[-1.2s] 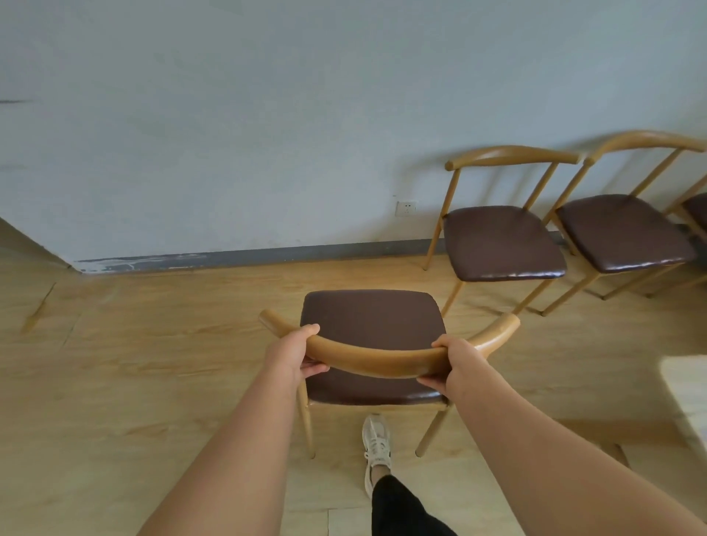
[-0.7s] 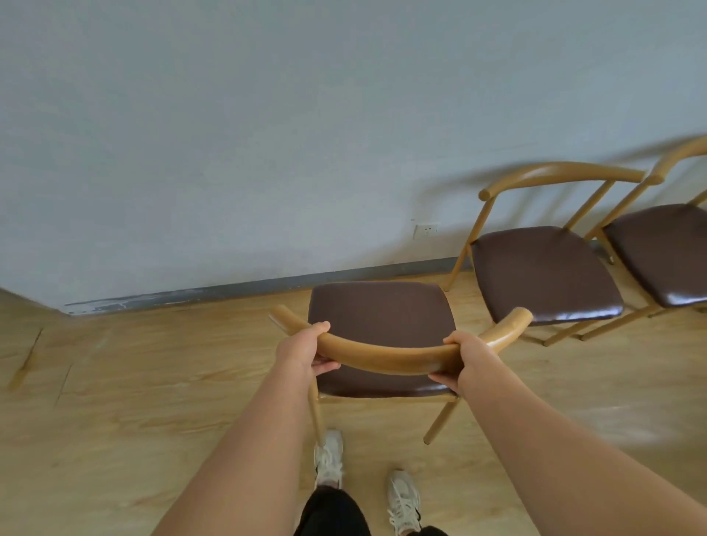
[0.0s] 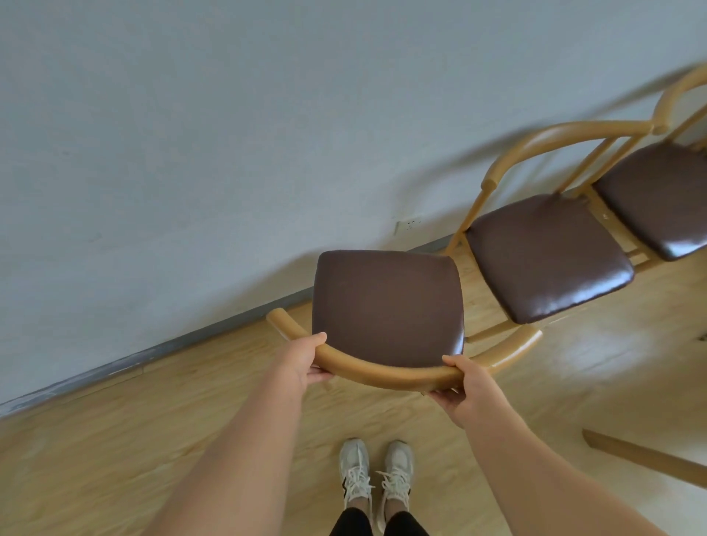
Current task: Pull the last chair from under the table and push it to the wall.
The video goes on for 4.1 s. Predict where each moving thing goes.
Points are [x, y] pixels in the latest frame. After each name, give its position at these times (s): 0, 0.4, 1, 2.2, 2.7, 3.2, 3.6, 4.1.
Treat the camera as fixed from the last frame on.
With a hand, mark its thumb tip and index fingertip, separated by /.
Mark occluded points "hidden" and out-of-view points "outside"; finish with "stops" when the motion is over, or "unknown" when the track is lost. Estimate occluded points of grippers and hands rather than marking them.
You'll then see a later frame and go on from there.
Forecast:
wooden chair with brown seat: [389, 318] [388, 339] [397, 345] [383, 361] [370, 353] [355, 305] [352, 280] [347, 269]
left hand: [331, 338]/[317, 345] [324, 377]/[312, 385] [342, 401]/[329, 401] [319, 371]/[316, 364] [303, 354]/[301, 343] [301, 272]/[304, 260] [307, 244]/[309, 243] [297, 226]/[306, 224]
right hand: [437, 359]/[443, 363] [440, 384]/[450, 399] [504, 384]/[519, 369] [366, 465]/[365, 470] [311, 433]/[316, 438] [261, 325]/[277, 320] [268, 277]/[287, 261] [278, 266]/[296, 256]

